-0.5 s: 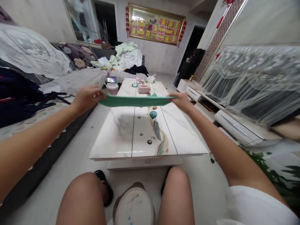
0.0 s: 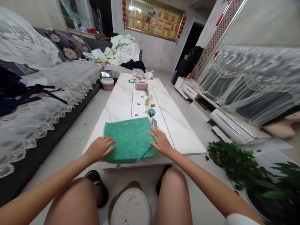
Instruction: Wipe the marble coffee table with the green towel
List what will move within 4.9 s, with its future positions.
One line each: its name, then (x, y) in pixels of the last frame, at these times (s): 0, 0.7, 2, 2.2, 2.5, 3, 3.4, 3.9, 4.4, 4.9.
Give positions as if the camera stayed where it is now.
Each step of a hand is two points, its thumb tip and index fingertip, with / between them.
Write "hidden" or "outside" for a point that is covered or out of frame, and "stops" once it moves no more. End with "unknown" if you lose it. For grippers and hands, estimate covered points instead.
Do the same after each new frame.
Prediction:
green towel: (130, 140) (128, 134) (154, 129) (154, 115) (158, 123) (180, 142) (181, 123) (157, 118) (121, 120) (131, 123)
left hand: (114, 147)/(116, 146) (125, 121)/(124, 116) (155, 120)/(154, 115) (155, 109)/(153, 106) (160, 121)/(159, 116) (182, 140)/(182, 133) (182, 118)/(181, 114) (156, 112)/(155, 109) (118, 115)/(118, 112) (132, 123)/(129, 118)
right hand: (149, 143)/(146, 132) (130, 121)/(130, 116) (157, 120)/(155, 115) (156, 109)/(155, 106) (161, 120)/(160, 115) (184, 136)/(181, 130) (183, 116)/(184, 113) (157, 111)/(158, 108) (119, 112)/(120, 108) (137, 119)/(135, 115)

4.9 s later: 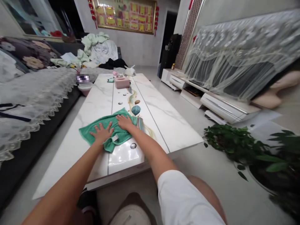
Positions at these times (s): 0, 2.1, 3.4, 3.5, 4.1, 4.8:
green towel: (112, 129) (152, 139) (135, 166) (129, 154) (127, 144) (121, 65)
left hand: (113, 128)/(110, 123) (154, 130)/(154, 124) unknown
right hand: (119, 122)/(116, 117) (159, 132)/(156, 129) (154, 127)/(153, 126) (139, 136)/(139, 130) (138, 132)/(140, 132) (144, 76)/(138, 78)

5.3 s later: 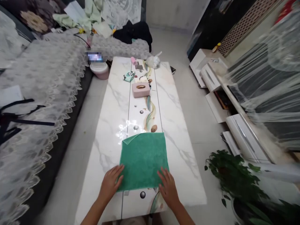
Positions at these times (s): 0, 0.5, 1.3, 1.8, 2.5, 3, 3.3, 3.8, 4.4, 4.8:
green towel: (144, 161) (143, 133) (140, 127) (132, 152) (123, 175) (117, 119) (131, 168) (146, 113) (164, 155) (171, 116)
left hand: (122, 175)/(125, 167) (135, 122)/(132, 115) (136, 117)/(135, 111) (124, 147)/(120, 139) (118, 179)/(116, 166) (114, 109)/(113, 104) (126, 169)/(129, 160) (144, 107)/(142, 102) (162, 150)/(162, 145) (172, 114)/(172, 110)
right hand: (160, 183)/(156, 172) (147, 121)/(146, 115) (146, 123)/(145, 116) (137, 149)/(135, 139) (123, 174)/(117, 168) (119, 111)/(118, 106) unknown

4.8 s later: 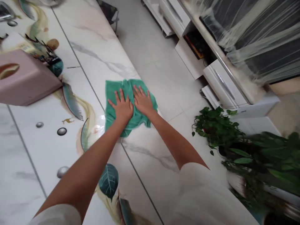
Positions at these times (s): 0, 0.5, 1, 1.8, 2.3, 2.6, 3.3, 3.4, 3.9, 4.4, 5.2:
green towel: (131, 108) (171, 208) (135, 162) outside outside outside outside outside outside outside outside
left hand: (130, 104)/(128, 96) (176, 222)/(178, 208) (132, 161)/(129, 148) outside outside outside outside outside outside/(39, 222) outside outside
right hand: (136, 99)/(132, 90) (180, 210)/(172, 196) (136, 148)/(133, 135) outside outside outside/(95, 219) outside/(91, 209) outside/(89, 206) outside/(29, 210) outside outside

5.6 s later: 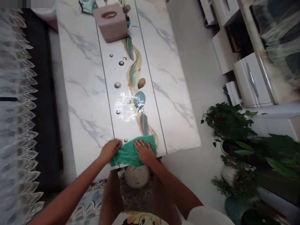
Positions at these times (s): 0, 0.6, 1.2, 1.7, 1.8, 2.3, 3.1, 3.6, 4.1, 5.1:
green towel: (133, 152) (130, 152) (130, 152) (145, 130) (150, 111) (158, 156) (158, 127) (121, 122) (111, 162) (100, 116)
left hand: (119, 143)/(121, 143) (118, 162)/(113, 158) (107, 151)/(104, 147) (146, 119)/(144, 111) (154, 101)/(152, 93) (164, 159)/(165, 150) (158, 125)/(158, 116) (118, 115)/(116, 106) (112, 158)/(108, 147) (98, 103)/(96, 94)
right hand: (137, 152)/(133, 143) (138, 153)/(133, 143) (138, 153)/(134, 143) (151, 115)/(148, 108) (158, 99)/(155, 91) (168, 153)/(162, 145) (160, 120)/(159, 111) (120, 109)/(120, 100) (111, 152)/(109, 141) (105, 104)/(105, 96)

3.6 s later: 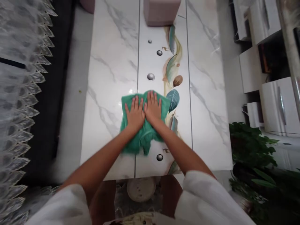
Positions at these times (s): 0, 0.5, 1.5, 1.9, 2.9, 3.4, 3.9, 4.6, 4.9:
green towel: (144, 121) (124, 169) (120, 108) (120, 108) (121, 105) (136, 165) (157, 91) (164, 146) (178, 81)
left hand: (142, 112)/(142, 101) (124, 163)/(123, 149) (121, 92)/(120, 81) (120, 92)/(120, 83) (119, 90)/(118, 79) (131, 159)/(127, 145) (162, 75)/(160, 65) (163, 131)/(164, 122) (184, 62)/(177, 62)
right hand: (146, 105)/(148, 94) (126, 155)/(125, 141) (129, 95)/(129, 86) (129, 96)/(129, 87) (127, 95)/(127, 85) (141, 161)/(137, 149) (166, 77)/(162, 68) (171, 131)/(164, 123) (187, 63)/(184, 58)

